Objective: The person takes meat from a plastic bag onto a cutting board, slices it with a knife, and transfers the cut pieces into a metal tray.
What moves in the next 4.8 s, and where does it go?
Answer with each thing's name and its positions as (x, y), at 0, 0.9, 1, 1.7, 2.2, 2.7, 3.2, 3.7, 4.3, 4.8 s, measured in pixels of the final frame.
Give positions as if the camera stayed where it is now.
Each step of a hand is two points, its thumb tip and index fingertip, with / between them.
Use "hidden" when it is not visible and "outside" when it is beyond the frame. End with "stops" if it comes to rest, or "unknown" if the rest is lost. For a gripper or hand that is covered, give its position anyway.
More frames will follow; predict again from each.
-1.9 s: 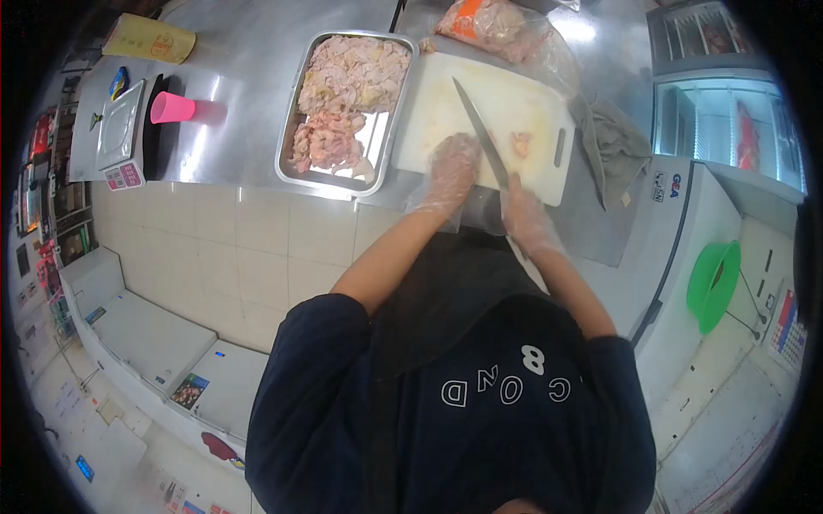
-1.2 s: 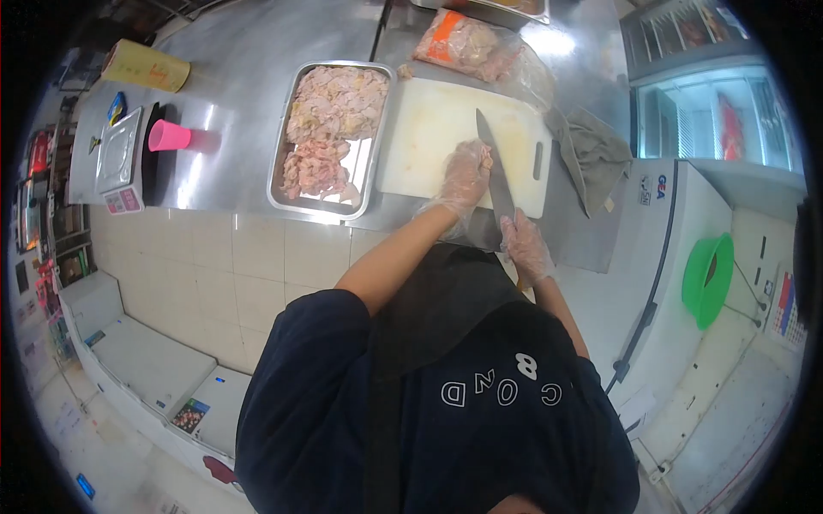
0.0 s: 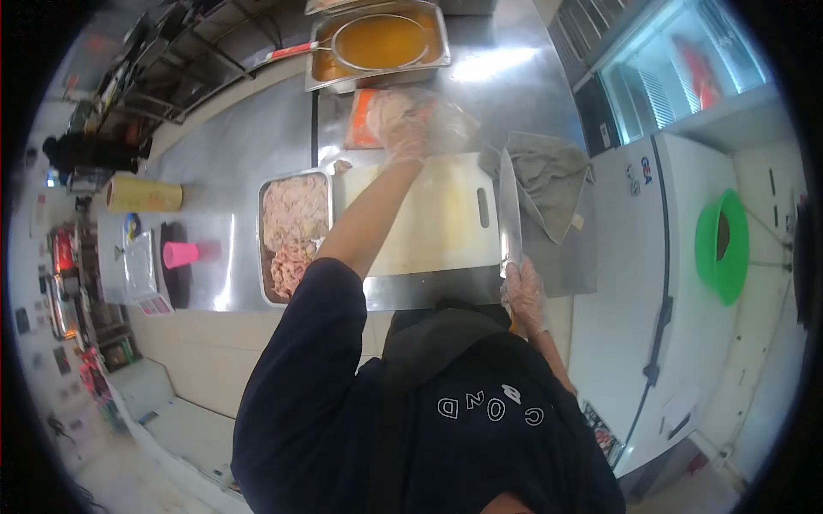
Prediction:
large knife with yellow handle: (511, 242) (512, 233) (509, 236) (475, 254) (464, 259) (474, 264) (448, 256) (427, 263) (404, 241) (431, 248)
pink raw meat strip: hidden (426, 121) (428, 132) (484, 455) (450, 469) (416, 229) (405, 234) (410, 230) stops
left hand: (424, 118)/(419, 104) (421, 106)/(431, 107) (412, 125)/(419, 123) (391, 328)/(409, 298) (364, 378)/(389, 354) (410, 227)/(417, 240) (384, 251)/(375, 244) (399, 248)/(394, 241) (390, 247)/(388, 246) (405, 227)/(407, 220)
right hand: (511, 265)/(510, 267) (512, 257)/(511, 259) (509, 262)/(508, 263) (477, 285)/(483, 284) (468, 293)/(475, 287) (479, 295)/(487, 291) (465, 289)/(471, 290) (453, 289)/(457, 287) (425, 266)/(434, 260) (446, 274)/(456, 265)

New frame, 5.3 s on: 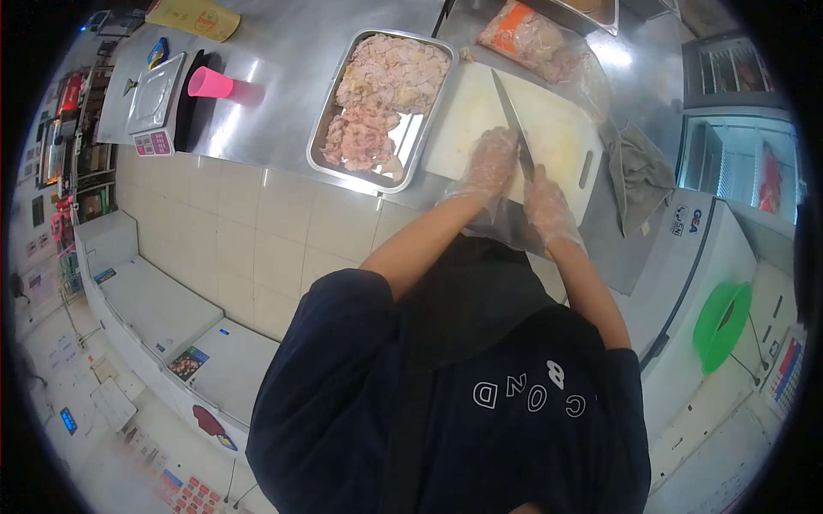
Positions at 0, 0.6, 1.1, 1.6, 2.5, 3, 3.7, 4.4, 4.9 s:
large knife with yellow handle: (522, 146) (517, 133) (535, 184) (567, 194) (534, 157) (594, 191) (608, 184) (639, 204) (621, 186)
pink raw meat strip: (512, 149) (514, 156) (521, 153) (529, 149) (528, 154) (538, 163) hidden hidden hidden
left hand: (515, 150)/(513, 148) (515, 162)/(514, 161) (401, 137)/(390, 124) (533, 155)/(535, 146) (533, 156)/(526, 155) (540, 154)/(537, 151) (475, 105)/(466, 93) (573, 62)/(559, 62) (614, 101)/(620, 118)
right hand: (529, 183)/(539, 176) (521, 166)/(531, 163) (539, 218)/(553, 209) (561, 228)/(568, 228) (535, 193)/(543, 193) (593, 217)/(590, 223) (608, 213)/(604, 207) (634, 231)/(630, 233) (618, 216)/(617, 217)

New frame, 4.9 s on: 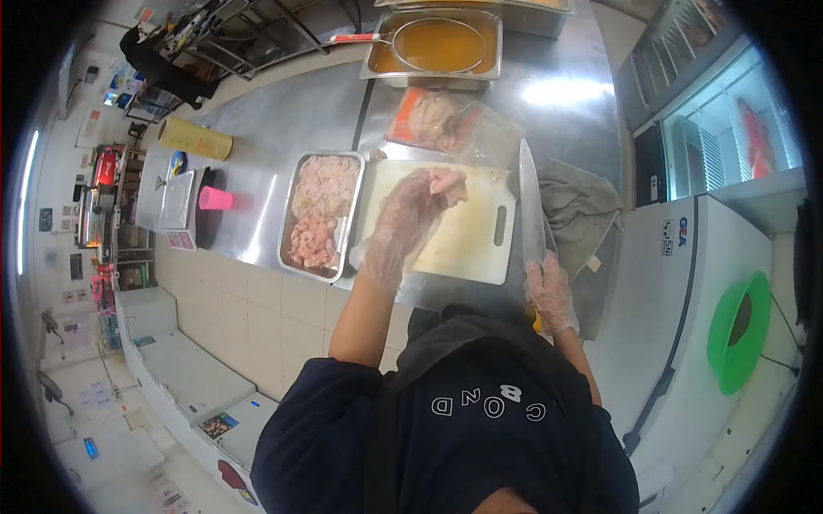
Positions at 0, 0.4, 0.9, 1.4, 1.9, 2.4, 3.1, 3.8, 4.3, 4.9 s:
large knife with yellow handle: (532, 231) (519, 233) (519, 239) (521, 242) (525, 258) (513, 244) (458, 246) (457, 240) (427, 226) (462, 259)
raw meat strip with yellow fat: (446, 184) (446, 194) (446, 202) (583, 388) (480, 237) (444, 224) (440, 224) (429, 231) (437, 222) (428, 228)
left hand: (424, 166)/(448, 175) (436, 176)/(452, 189) (444, 235)/(451, 234) (456, 315)/(485, 288) (446, 282)/(479, 263) (443, 224)/(433, 218) (444, 221)/(435, 218) (413, 229)/(412, 227) (430, 235)/(425, 230) (412, 239)/(409, 236)
right hand: (532, 262)/(539, 264) (520, 267)/(525, 266) (520, 271)/(524, 265) (520, 270)/(529, 268) (522, 271)/(528, 268) (512, 274)/(525, 264) (484, 276)/(489, 274) (475, 268)/(482, 264) (446, 255)/(452, 247) (479, 286)/(488, 281)

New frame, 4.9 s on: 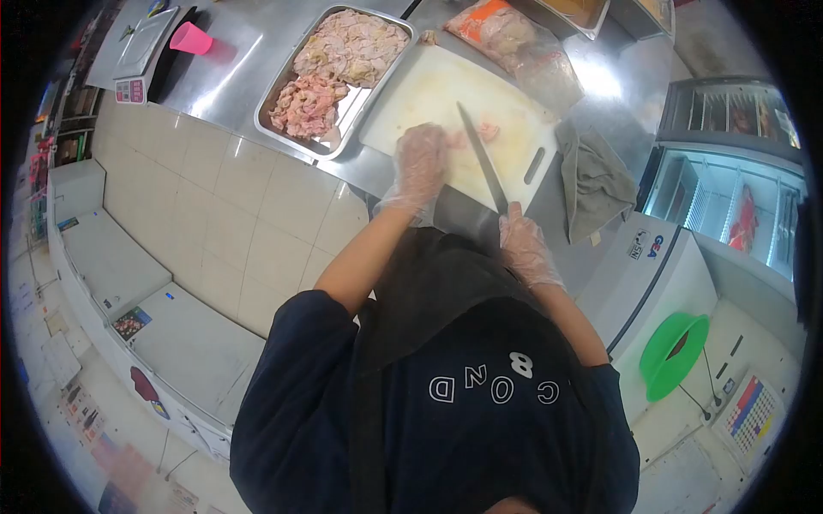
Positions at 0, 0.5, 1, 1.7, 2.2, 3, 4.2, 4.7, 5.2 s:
large knife with yellow handle: (492, 182) (462, 154) (495, 160) (432, 154) (547, 169) (564, 184) (557, 184) (553, 189) (515, 187)
clear and orange plastic meat bag: (514, 46) (514, 46) (514, 46) (514, 46) (514, 46) (500, 33) (522, 49) stops
raw meat strip with yellow fat: (468, 136) (480, 135) (472, 136) (365, 113) hidden hidden hidden hidden hidden
large raw meat piece: hidden hidden hidden hidden hidden hidden (512, 52) (517, 106) (475, 143)
left hand: (444, 140)/(442, 136) (449, 141)/(446, 140) (455, 153)/(457, 137) (382, 113)/(374, 106) (507, 94)/(520, 73) (512, 55)/(498, 29) (521, 41)/(514, 41) (525, 93)/(524, 102) (465, 133)/(456, 121)
right hand: (503, 218)/(511, 216) (476, 191)/(481, 189) (505, 197)/(511, 199) (451, 179)/(457, 169) (546, 208)/(547, 206) (559, 219)/(557, 214) (550, 219)/(551, 215) (546, 222)/(546, 219) (526, 221)/(530, 214)

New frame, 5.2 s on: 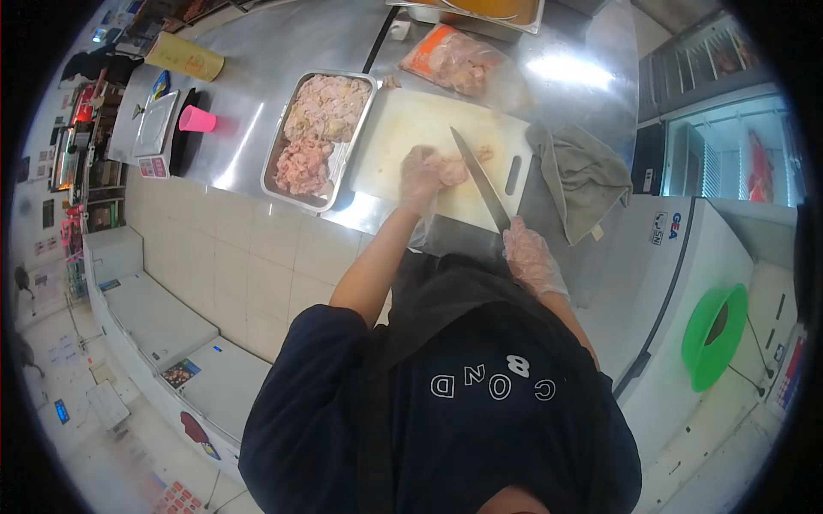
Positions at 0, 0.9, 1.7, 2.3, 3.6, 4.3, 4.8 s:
large knife with yellow handle: (491, 200) (485, 194) (454, 178) (427, 144) (416, 156) (470, 186) (476, 188)
large raw meat piece: (451, 168) (410, 175) (411, 170) (405, 173) (399, 174) (406, 180) (414, 165)
left hand: (438, 162)/(430, 153) (455, 152)/(449, 150) (429, 159)/(426, 156) (432, 164)/(427, 164) (416, 168)/(412, 165) (410, 178)/(400, 174) (398, 157)/(394, 155)
right hand: (508, 231)/(514, 223) (505, 225)/(512, 225) (474, 207)/(484, 205) (444, 165)/(449, 157) (431, 186)/(437, 181) (483, 220)/(493, 218) (487, 222)/(497, 221)

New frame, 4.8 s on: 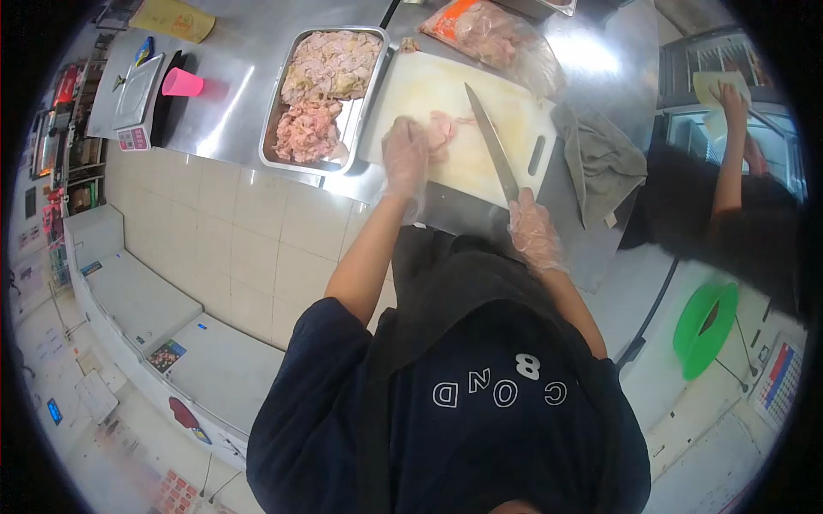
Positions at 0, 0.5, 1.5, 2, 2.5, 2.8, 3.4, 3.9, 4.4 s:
large knife with yellow handle: (503, 166) (484, 167) (511, 176) (498, 173) (508, 171) (477, 170) (438, 122) (453, 142) (480, 137)
large raw meat piece: (437, 135) (434, 126) (461, 126) (432, 150) (428, 134) (429, 133) (425, 130) (430, 135) (455, 132)
left hand: (420, 125)/(414, 123) (436, 127)/(428, 125) (450, 113)/(450, 121) (419, 137)/(413, 133) (415, 145)/(401, 147) (429, 132)/(412, 121) (431, 128)/(426, 131) (439, 135)/(433, 133) (431, 142)/(427, 137)
right hand: (513, 202)/(522, 202) (513, 195)/(515, 195) (526, 208)/(529, 209) (514, 209)/(521, 205) (523, 208)/(531, 208) (507, 207)/(506, 202) (459, 147)/(459, 140) (472, 171)/(474, 165) (495, 164)/(499, 162)

